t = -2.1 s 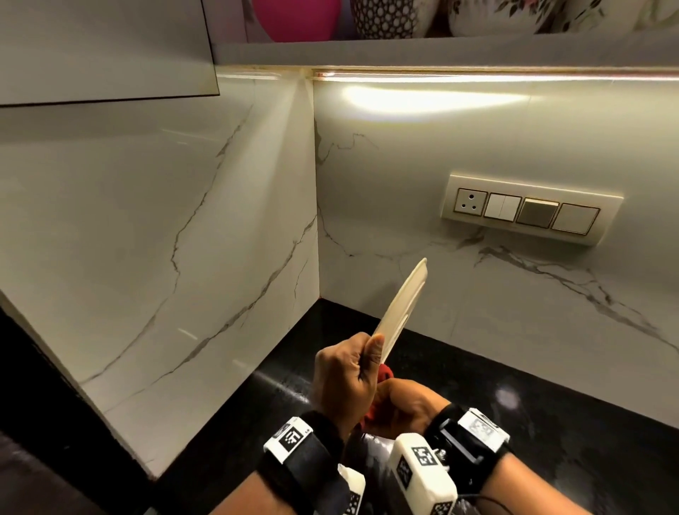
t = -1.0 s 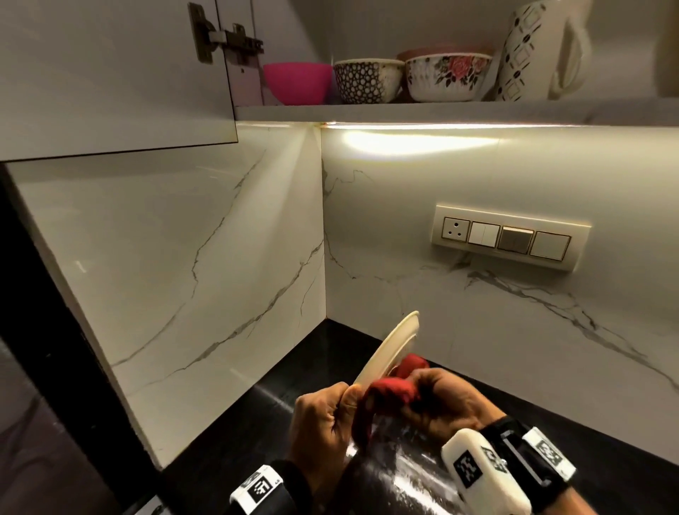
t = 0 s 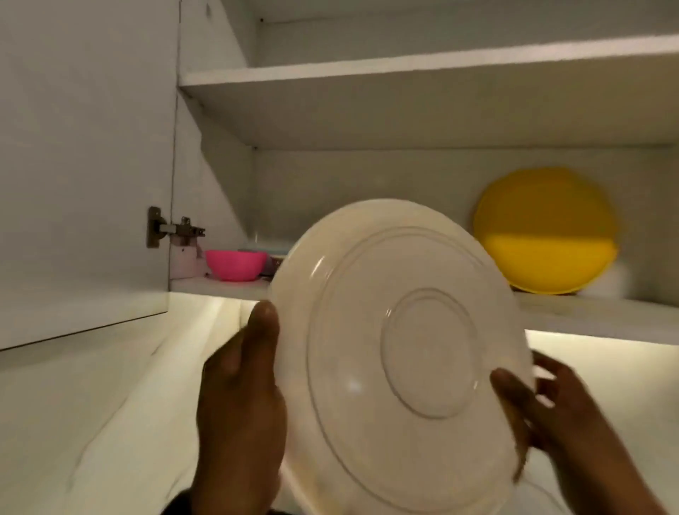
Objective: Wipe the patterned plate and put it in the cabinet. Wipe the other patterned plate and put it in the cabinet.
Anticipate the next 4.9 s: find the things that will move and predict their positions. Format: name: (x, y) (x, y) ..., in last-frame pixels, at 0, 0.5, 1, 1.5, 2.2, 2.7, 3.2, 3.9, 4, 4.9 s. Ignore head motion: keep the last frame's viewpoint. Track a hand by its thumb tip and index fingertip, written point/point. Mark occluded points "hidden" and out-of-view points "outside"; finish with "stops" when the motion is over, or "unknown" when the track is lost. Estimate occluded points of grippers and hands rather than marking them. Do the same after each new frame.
cream plate with ringed underside: (401, 361) (564, 238) (550, 217) (539, 227) (548, 229) (553, 229) (559, 229) (553, 282) stops
left hand: (256, 298)/(295, 321) (489, 204)/(451, 216) (493, 209)/(487, 220) (494, 223)/(484, 229) (502, 224)/(489, 231) (507, 227)/(490, 233) (510, 221)/(496, 228) (558, 200)/(526, 209) (574, 190)/(543, 200) outside
right hand: (501, 382)/(512, 350) (639, 218)/(666, 244) (598, 198)/(623, 203) (580, 215)/(611, 208) (595, 221)/(621, 222) (603, 221)/(631, 225) (609, 215)/(635, 218) (621, 189)/(650, 203) (620, 192)/(641, 203) outside

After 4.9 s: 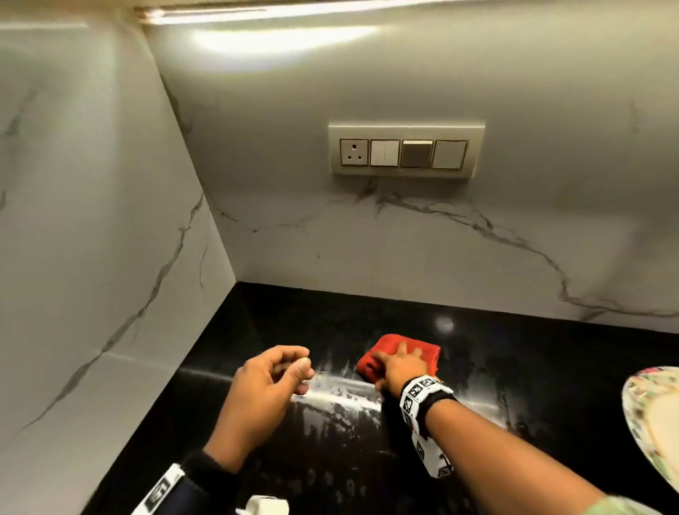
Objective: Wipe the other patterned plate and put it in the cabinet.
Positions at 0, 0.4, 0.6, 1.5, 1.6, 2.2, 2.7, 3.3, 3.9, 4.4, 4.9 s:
patterned plate with white underside: (656, 419) (656, 419) (656, 419) outside outside outside (583, 408) (544, 415) (499, 391) (453, 376) (462, 395)
red cloth: (398, 355) (460, 377) (610, 407) outside outside (589, 312) (561, 469) (497, 318) (454, 425) (556, 454) (461, 421)
left hand: (307, 363)/(309, 353) (391, 349)/(395, 348) (492, 377)/(497, 386) (650, 419)/(650, 436) (642, 412)/(643, 423) (565, 363)/(563, 364) (427, 331)/(433, 348) (402, 325)/(406, 335) (389, 336)/(387, 343) (356, 337)/(354, 338) (371, 353)/(379, 351)
right hand: (379, 383)/(373, 355) (476, 392)/(451, 368) (622, 426)/(597, 388) outside outside (611, 337)/(587, 309) (571, 510)/(543, 483) (514, 348)/(486, 312) (489, 459)/(443, 409) (594, 477)/(538, 434) (460, 456)/(448, 414)

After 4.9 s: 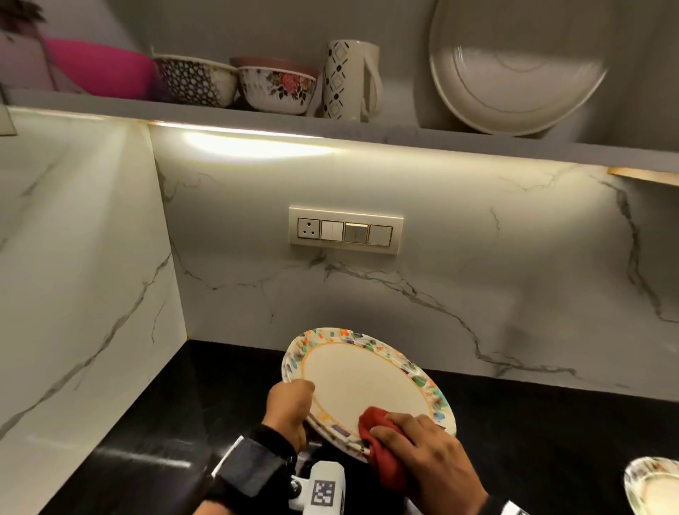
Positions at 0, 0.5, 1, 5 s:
patterned plate with white underside: (366, 391) (372, 388) (359, 411) (554, 25)
red cloth: (382, 444) (439, 398) (456, 419) hidden
left hand: (313, 391)/(319, 389) (340, 342)/(332, 363) (282, 387)/(307, 403) (476, 31)/(455, 40)
right hand: (381, 476)/(371, 438) (403, 406)/(414, 384) (424, 425)/(426, 405) (626, 23)/(623, 21)

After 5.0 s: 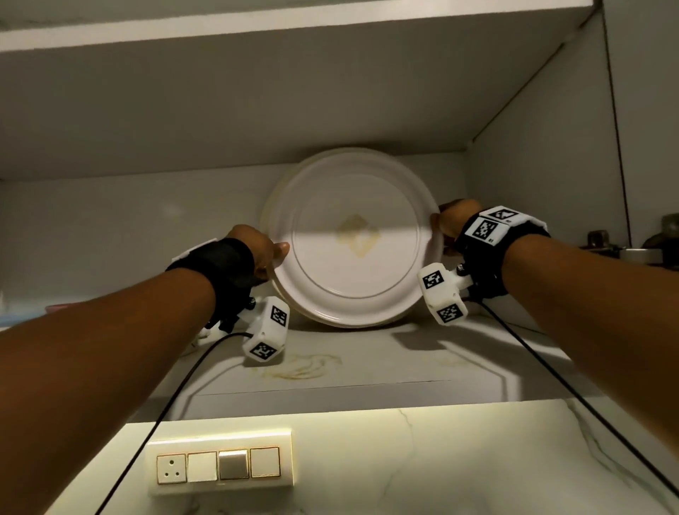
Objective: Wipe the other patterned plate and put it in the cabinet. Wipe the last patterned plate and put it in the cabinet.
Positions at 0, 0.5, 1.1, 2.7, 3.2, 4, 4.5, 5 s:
patterned plate with white underside: (355, 236) (357, 249) (358, 249) (350, 295) stops
left hand: (291, 247)/(279, 254) (295, 253)/(285, 262) (298, 243)/(289, 258) outside outside outside outside outside
right hand: (431, 220)/(433, 216) (429, 234)/(431, 229) (431, 233)/(436, 232) outside outside unknown

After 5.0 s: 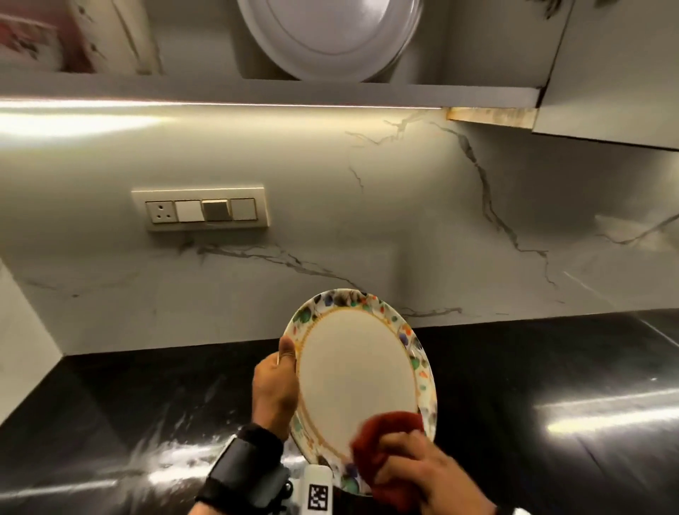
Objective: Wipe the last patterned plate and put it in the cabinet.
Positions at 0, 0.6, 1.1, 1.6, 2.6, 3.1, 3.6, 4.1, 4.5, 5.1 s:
patterned plate with cream underside: (358, 388) (294, 379) (282, 346) (289, 330) (268, 359) (201, 316) (211, 35) outside outside outside
red cloth: (384, 448) (365, 362) (332, 391) (387, 364) (344, 408) hidden hidden hidden hidden hidden
left hand: (291, 335)/(306, 374) (251, 327)/(267, 351) (257, 311)/(272, 323) (214, 342)/(246, 352) (220, 312)/(243, 339) (178, 265)/(199, 310) outside outside outside outside
right hand: (382, 496)/(367, 484) (381, 377)/(353, 350) (335, 408)/(325, 391) (360, 363)/(368, 336) (334, 462)/(322, 431) (348, 381)/(376, 338) outside outside outside outside

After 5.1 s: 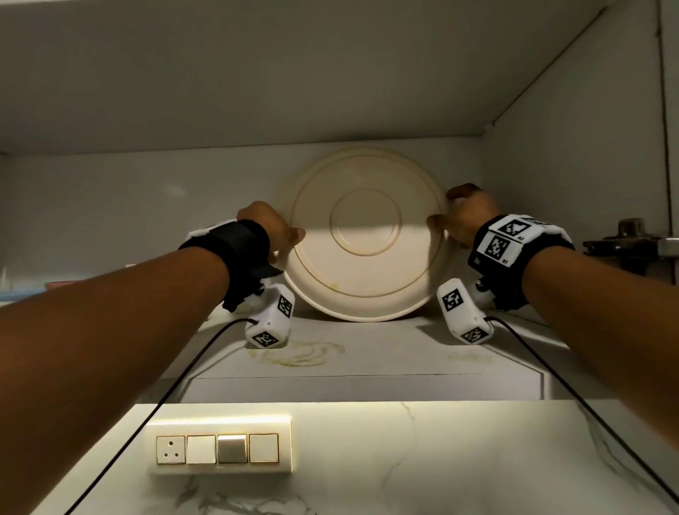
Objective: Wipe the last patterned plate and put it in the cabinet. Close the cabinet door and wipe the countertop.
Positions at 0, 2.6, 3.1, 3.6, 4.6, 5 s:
patterned plate with cream underside: (364, 234) (336, 230) (336, 230) hidden hidden hidden
right-hinged cabinet door: (669, 127) hidden hidden hidden (320, 262) (287, 386)

